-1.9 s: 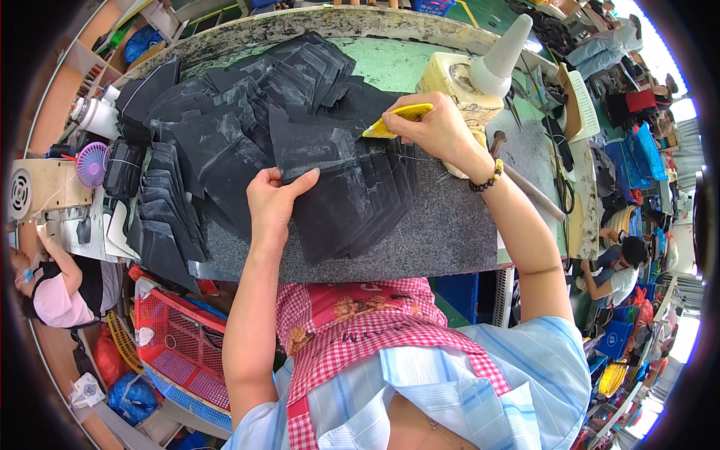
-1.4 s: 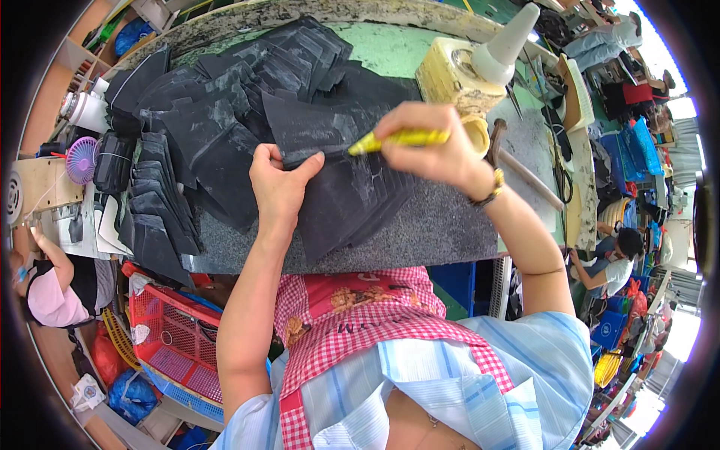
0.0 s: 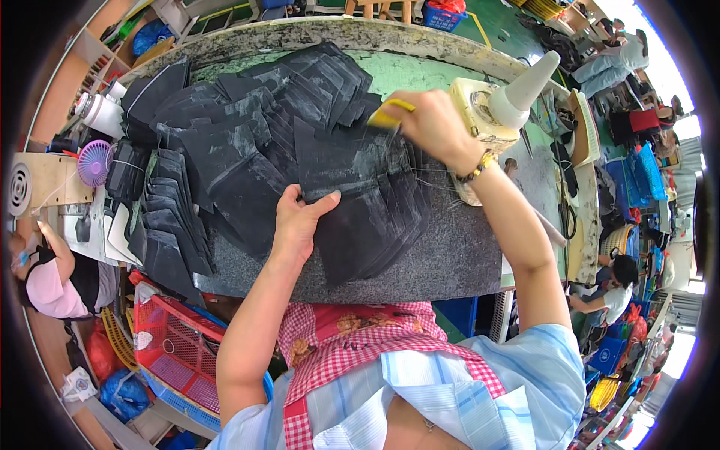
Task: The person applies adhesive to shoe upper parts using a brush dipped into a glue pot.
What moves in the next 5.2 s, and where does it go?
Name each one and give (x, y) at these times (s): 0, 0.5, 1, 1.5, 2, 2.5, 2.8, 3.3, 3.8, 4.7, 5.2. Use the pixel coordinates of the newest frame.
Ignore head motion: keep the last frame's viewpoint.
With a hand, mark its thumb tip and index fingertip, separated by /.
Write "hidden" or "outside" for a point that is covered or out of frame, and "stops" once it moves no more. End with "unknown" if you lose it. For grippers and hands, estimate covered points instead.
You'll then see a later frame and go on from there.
yellow glue brush: (388, 111) (435, 220) (429, 226) (447, 198) (452, 194) (488, 177) (504, 192) (415, 124) (423, 172) (427, 187) (397, 162)
fanned stack of black shoe uppers: (356, 199) (349, 197) (345, 193) (349, 193) (245, 190) (229, 200) stops
fanned stack of black shoe uppers: hidden hidden hidden hidden (381, 187) (378, 191) (372, 194) (370, 199) (369, 198) (365, 203) (362, 201)
left hand: (338, 194)/(323, 182) (340, 188)/(321, 175) (340, 190)/(318, 178) (342, 192)/(320, 178) (242, 235)/(217, 200) (370, 183)/(324, 169) (356, 189)/(322, 173) (353, 189)/(326, 181) (350, 183)/(330, 178) stops
right hand: (388, 118)/(388, 112) (440, 222)/(438, 212) (422, 242)/(424, 230) (447, 192)/(446, 187) (454, 186)/(451, 183) (489, 179)/(489, 171) (509, 182)/(502, 182) (408, 124)/(409, 123) (423, 179)/(421, 173) (433, 182)/(433, 177) (402, 145)/(410, 147)

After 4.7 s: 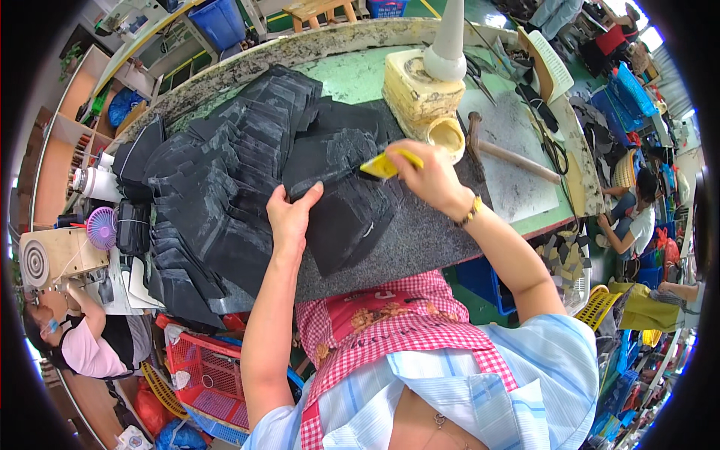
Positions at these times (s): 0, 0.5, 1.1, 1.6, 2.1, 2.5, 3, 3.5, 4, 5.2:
yellow glue brush: (389, 163) (354, 149) (387, 117) (433, 109) (455, 136) (436, 147) (399, 203) (391, 135) (403, 231) (405, 213)
fanned stack of black shoe uppers: (340, 196) (336, 195) (310, 195) (198, 261) stops
small stack of black shoe uppers: hidden hidden hidden (359, 172) (353, 176) (342, 175) (339, 179) (345, 184) (339, 186) (336, 198)
left hand: (319, 185)/(307, 181) (320, 186)/(306, 181) (329, 221)/(301, 200) (197, 260)/(170, 269) (345, 170)/(305, 169) (336, 171)/(316, 176) (338, 172)/(316, 179) (337, 177)/(325, 178) (333, 173)/(317, 171) (331, 185)/(321, 179)
right hand: (392, 156)/(391, 152) (352, 132)/(362, 132) (378, 110)/(380, 112) (425, 97)/(423, 97) (450, 137)/(448, 130) (436, 136)/(429, 140) (399, 205)/(394, 196) (388, 135)/(391, 135) (408, 227)/(401, 221) (410, 223)/(409, 218)

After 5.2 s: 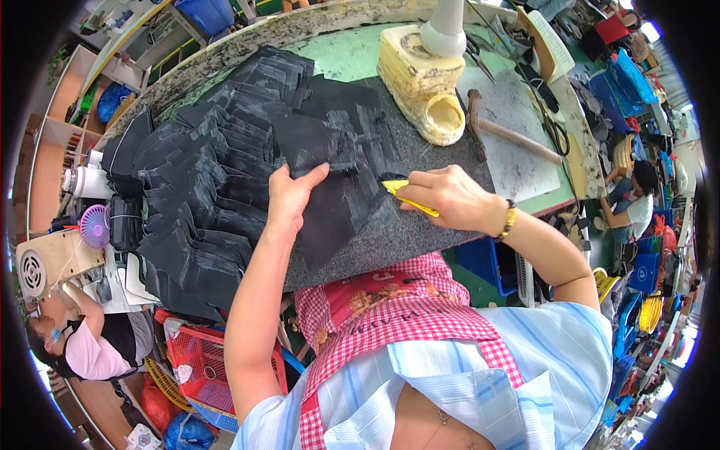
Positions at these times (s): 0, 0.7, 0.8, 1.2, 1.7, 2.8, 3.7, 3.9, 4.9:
yellow glue brush: (406, 195) (471, 113) (480, 112) (485, 115) (460, 110) (378, 112) (444, 146) (472, 141) (460, 95)
small stack of black shoe uppers: (333, 180) (322, 150) (321, 132) (331, 63) (323, 71) stops
thin stack of black shoe uppers: hidden (329, 213) (329, 213) (329, 213) (357, 135) (338, 172) hidden hidden hidden
left hand: (328, 166)/(317, 160) (323, 165)/(312, 138) (314, 148)/(305, 121) (322, 40)/(319, 48) (354, 134)/(333, 134) (353, 163)/(324, 158) (424, 86)/(392, 32) (424, 92)/(392, 37) (234, 270)/(234, 258)
right hand: (411, 206)/(411, 200) (464, 104)/(456, 113) (475, 102)/(468, 112) (483, 106)/(476, 110) (463, 117)/(460, 109) (380, 116)/(384, 114) (439, 152)/(445, 143) (461, 141)/(468, 137) (216, 268)/(201, 265)

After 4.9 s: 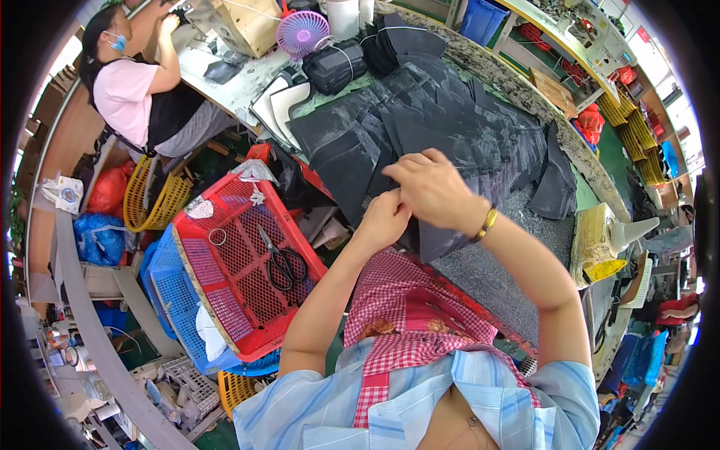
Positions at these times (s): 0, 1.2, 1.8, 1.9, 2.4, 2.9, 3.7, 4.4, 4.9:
fanned stack of black shoe uppers: (433, 180) (466, 180) (475, 172) (480, 175) (480, 180) (487, 170) stops
single black shoe upper: hidden hidden hidden hidden (467, 141) (476, 173) (460, 330) (526, 279) (514, 258)
narrow row of folded black uppers: (349, 146) (359, 117) (358, 116) (355, 113) (348, 115) (361, 120) stops
left hand: (406, 208)/(410, 200) (381, 144)/(384, 114) (397, 134)/(395, 124) (393, 116)/(388, 109) (395, 124)/(393, 112) (418, 150)/(416, 135) (460, 317)/(469, 304) (501, 289)/(515, 269) (505, 264)/(515, 252)
right hand: (412, 192)/(401, 175) (444, 156)/(434, 137) (436, 175)/(440, 164) (443, 171)/(446, 161) (449, 163)/(454, 158) (495, 160)/(479, 156) (452, 336)/(457, 315) (531, 263)/(527, 261) (531, 240)/(530, 244)

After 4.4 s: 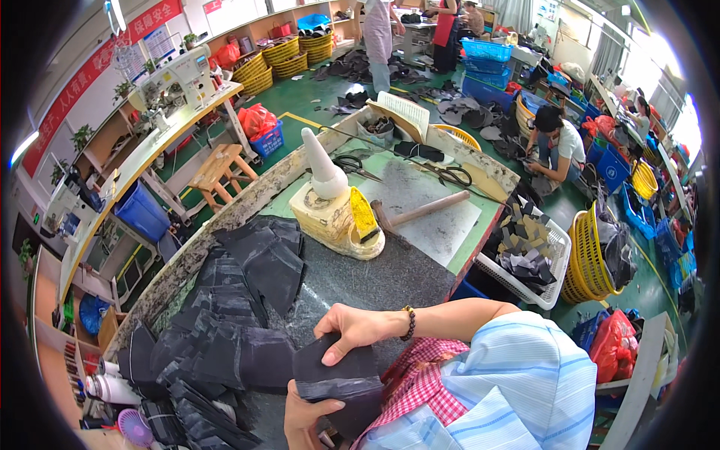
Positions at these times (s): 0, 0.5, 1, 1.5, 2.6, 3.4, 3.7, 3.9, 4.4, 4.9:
yellowed glue pot: (334, 219) (334, 219) (334, 219) (334, 219) (334, 219) (334, 219) (322, 222) (327, 219) (338, 169) (424, 147)
white cone cap: (323, 169) (323, 169) (323, 169) (323, 169) (363, 221) (340, 231) (344, 239) (347, 244) (343, 115) (435, 104)
fanned stack of black shoe uppers: (242, 355) (242, 355) (242, 355) (242, 355) (256, 375) (243, 365) stops
single black shoe upper: (339, 382) (320, 371) (415, 275) (439, 140) (437, 191) stops
left hand: (347, 400)/(334, 373) (326, 388)/(321, 361) (363, 344)/(365, 337) (249, 363)/(235, 386) (248, 390)/(238, 396) (320, 323)/(274, 309) (334, 263)/(303, 229) (313, 256)/(306, 213) (293, 275)/(272, 247) (293, 319)/(272, 294)
right hand: (327, 364)/(329, 357) (309, 346)/(317, 338) (429, 229)/(428, 218) (447, 134)/(440, 133) (364, 225)/(370, 212) (336, 237)/(354, 214) (337, 247)/(326, 212) (343, 251)/(330, 215) (337, 116)/(338, 125) (427, 91)/(428, 104)

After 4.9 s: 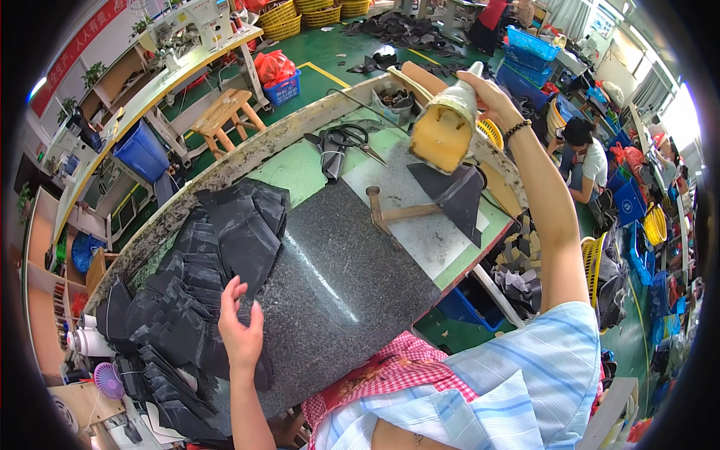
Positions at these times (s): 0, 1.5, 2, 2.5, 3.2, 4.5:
yellowed glue pot: (442, 133) (419, 149) stops
white cone cap: (465, 88) (424, 102) stops
fanned stack of black shoe uppers: (208, 343) (217, 347) (203, 350) (203, 350) (203, 350) (265, 267)
small stack of black shoe uppers: (250, 227) (250, 227) (246, 230) (298, 156) (334, 160) (334, 160)
long overlapping pile of black uppers: (191, 276) (191, 276) (191, 276) (191, 276) (191, 276) (275, 186)
left hand: (259, 306)/(239, 276) (203, 345)/(210, 348) (238, 273)/(214, 273) (297, 187)/(302, 194) (216, 362)/(202, 372) (254, 270)/(265, 257)
right hand: (458, 71)/(457, 85) (330, 246)/(321, 222) (268, 199)/(278, 192) (330, 145)/(335, 104) (235, 289)/(235, 276) (293, 167)/(286, 137)

